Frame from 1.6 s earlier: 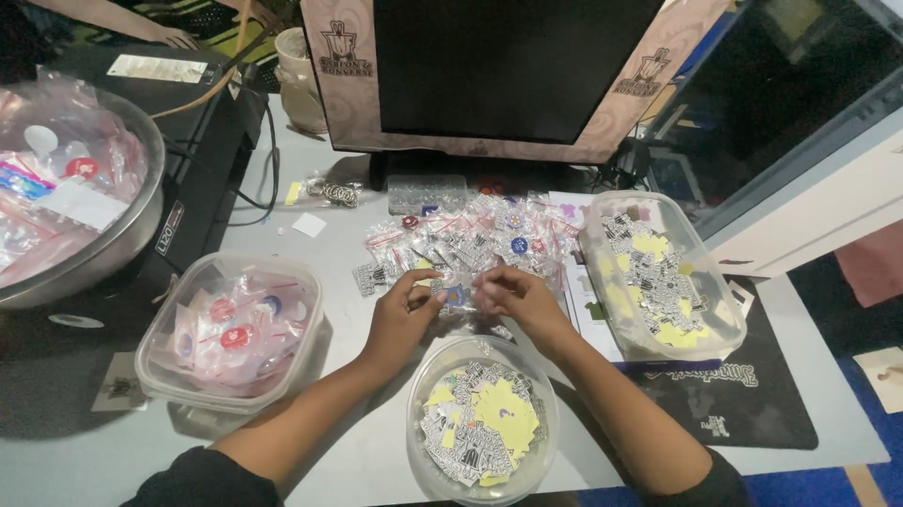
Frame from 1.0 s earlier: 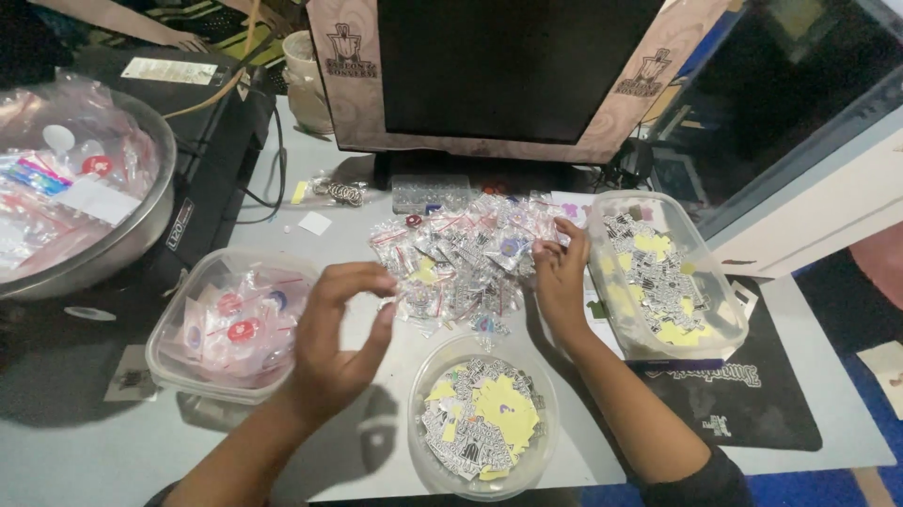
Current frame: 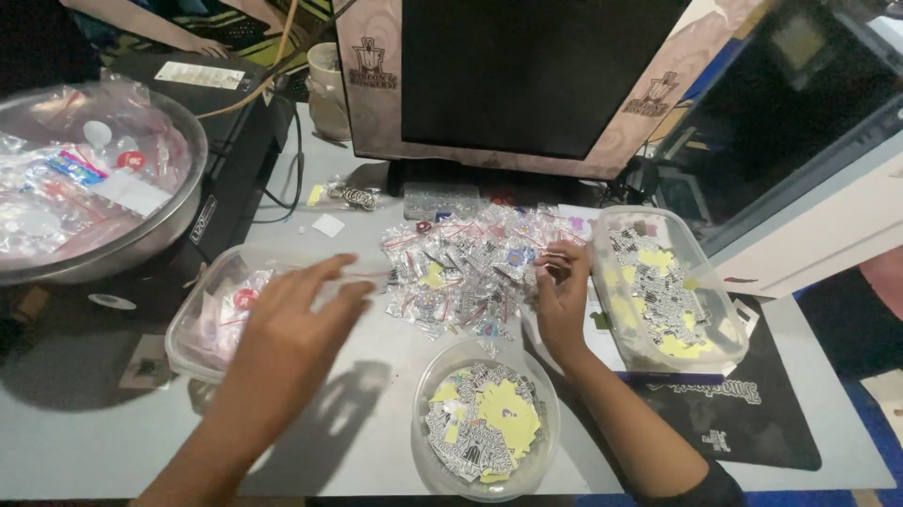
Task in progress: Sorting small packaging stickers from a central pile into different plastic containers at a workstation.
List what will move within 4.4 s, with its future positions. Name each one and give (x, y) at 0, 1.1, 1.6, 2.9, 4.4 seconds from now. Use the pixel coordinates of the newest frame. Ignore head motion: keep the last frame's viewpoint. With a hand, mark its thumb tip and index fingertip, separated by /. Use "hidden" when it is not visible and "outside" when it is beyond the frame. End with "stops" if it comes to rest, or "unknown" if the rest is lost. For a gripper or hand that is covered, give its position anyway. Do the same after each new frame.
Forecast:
left hand: (363, 313)/(365, 288) (290, 322)/(249, 326) (289, 317)/(288, 312) (482, 295)/(463, 288) (472, 289)/(468, 288)
right hand: (539, 269)/(547, 252) (502, 283)/(497, 298) (504, 283)/(499, 296) (478, 322)/(474, 285) (501, 281)/(499, 276)

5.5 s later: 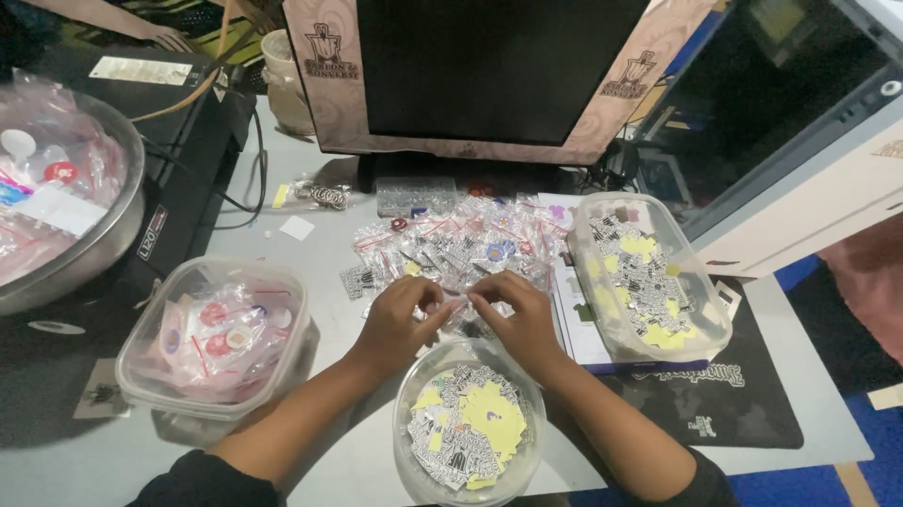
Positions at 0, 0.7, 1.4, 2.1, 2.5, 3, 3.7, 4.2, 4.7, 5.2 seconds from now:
small zip bag with blue badge: (463, 308) (459, 311) (462, 314) (450, 286) (449, 287) (449, 293) (437, 296) (433, 303) stops
left hand: (454, 306)/(439, 298) (456, 306)/(455, 300) (458, 313)/(449, 307) (436, 283)/(433, 281) (435, 286)/(433, 269) (459, 311)/(459, 271) (458, 312)/(447, 280) (458, 316)/(447, 288) stops
right hand: (467, 299)/(468, 294) (455, 311)/(459, 307) (468, 303)/(476, 293) (476, 291)/(469, 284) (485, 294)/(470, 284) (483, 300)/(470, 284) (473, 335)/(469, 321) (448, 405)/(443, 400) (465, 373)/(463, 375) (443, 413)/(436, 398)

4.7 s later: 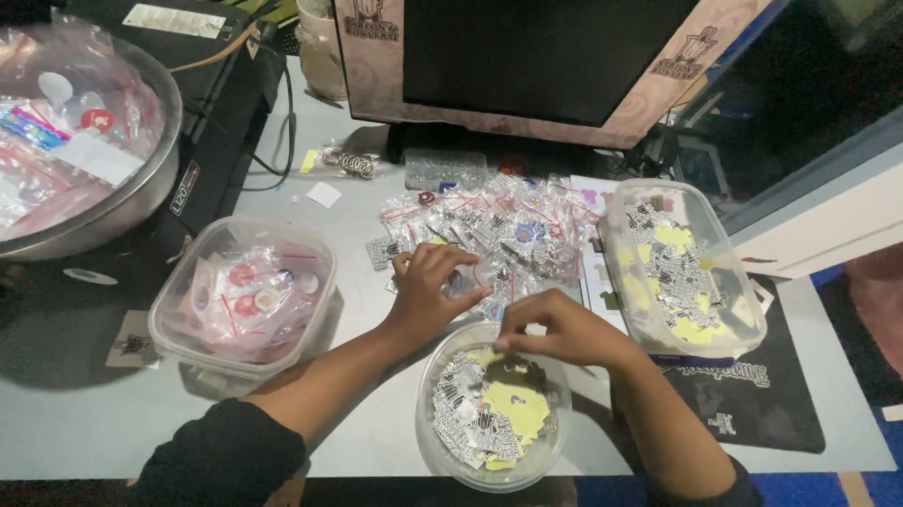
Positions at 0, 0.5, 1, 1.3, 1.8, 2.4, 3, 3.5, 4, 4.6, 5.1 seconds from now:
black-and-white patterned sticker: hidden hidden hidden hidden hidden hidden hidden hidden hidden (499, 307) (503, 268)
right hand: (496, 351)/(493, 352) (469, 388)/(462, 373) (506, 287)/(507, 270) (513, 291)/(516, 277) (494, 298)/(489, 278) (486, 287)/(482, 278) (489, 277)/(491, 270) (454, 375)/(447, 368) (457, 372)/(468, 370) (505, 317)/(501, 319) (522, 262)/(524, 253)

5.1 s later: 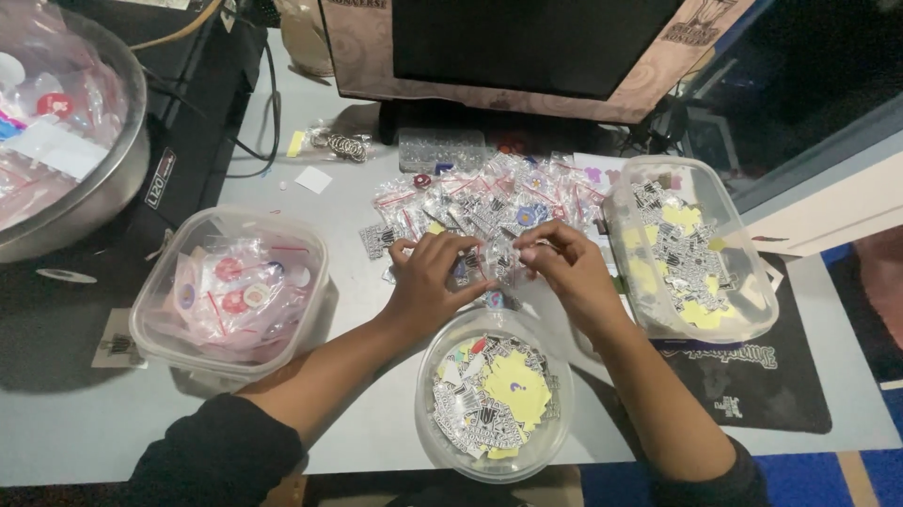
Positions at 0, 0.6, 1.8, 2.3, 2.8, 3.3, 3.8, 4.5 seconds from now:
small zip bag with blue badge: (470, 266) (470, 265) (483, 277) (489, 279) (485, 276) (485, 262) stops
left hand: (495, 286)/(479, 244) (492, 286)/(477, 243) (498, 297)/(493, 254) (503, 300)/(500, 256) (501, 297)/(498, 254) (470, 258)/(469, 229) (471, 259)/(467, 234) (473, 260)/(472, 237)
right hand: (526, 251)/(527, 241) (513, 258)/(513, 250) (493, 280)/(494, 271) (490, 281)/(492, 273) (487, 280)/(491, 272) (504, 272)/(495, 252) (501, 277)/(500, 262) (505, 267)/(500, 255)

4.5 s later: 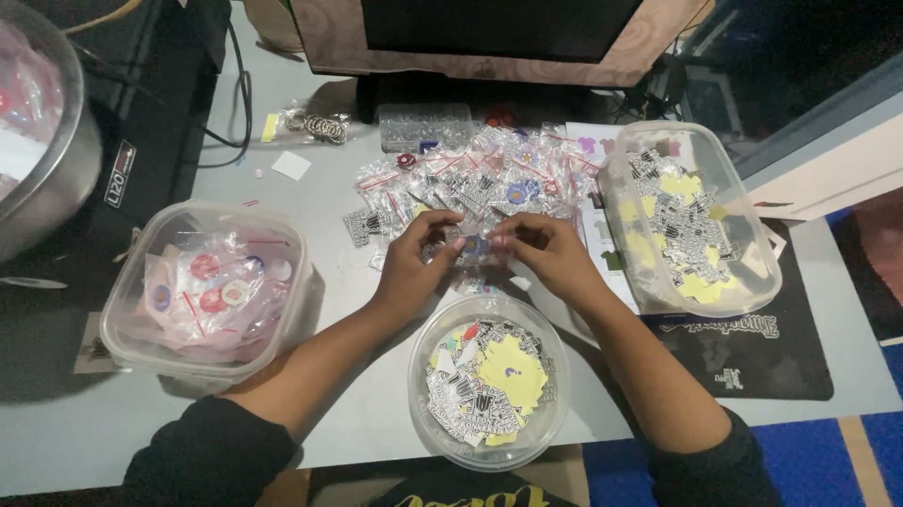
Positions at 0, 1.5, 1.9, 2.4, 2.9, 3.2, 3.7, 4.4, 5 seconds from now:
small zip bag with blue badge: (478, 246) (456, 253) (463, 256) (476, 262) (478, 260) (479, 258) (477, 249) (479, 251) (468, 237)
black-and-white patterned sticker: hidden (498, 239) (482, 253) hidden hidden hidden hidden hidden hidden
left hand: (462, 244)/(460, 219) (485, 273)/(472, 229) (486, 275)/(475, 231) (491, 284)/(488, 240) (474, 255)/(475, 237) (467, 249)/(468, 240) (465, 248)/(462, 216) (471, 249)/(471, 225) (454, 238)/(451, 218)
right hand: (496, 250)/(490, 238) (512, 234)/(502, 231) (486, 251)/(489, 241) (485, 260)/(492, 249) (480, 259)/(501, 253) (484, 264)/(485, 246) (493, 252)/(499, 244) (491, 258)/(489, 247) (494, 239)/(488, 222)

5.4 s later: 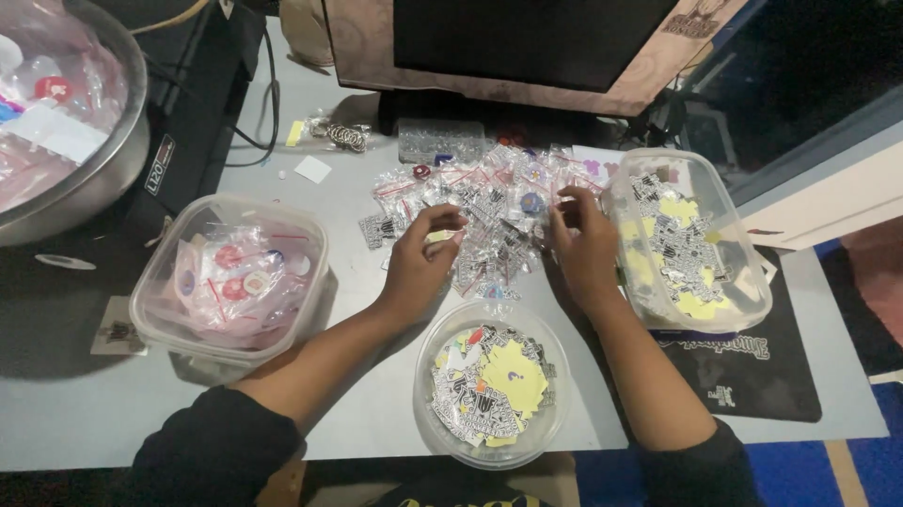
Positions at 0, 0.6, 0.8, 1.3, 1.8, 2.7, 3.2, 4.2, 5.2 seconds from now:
small zip bag with white badge: (257, 283) (257, 283) (257, 283) hidden hidden hidden (485, 260) (471, 266) (477, 259)
left hand: (458, 239)/(460, 213) (453, 249)/(481, 235) (377, 261)/(412, 253) (248, 316)/(246, 287) (243, 305)/(244, 278) (484, 280)/(493, 277) (477, 265)/(476, 258) (478, 286)/(480, 241) (469, 277)/(472, 245)
right hand: (547, 211)/(559, 193) (496, 250)/(500, 208) (494, 251)/(495, 205) (490, 273)/(483, 217) (496, 248)/(501, 203) (491, 279)/(485, 245) (501, 253)/(503, 240) (473, 284)/(479, 270) (499, 259)/(492, 246)

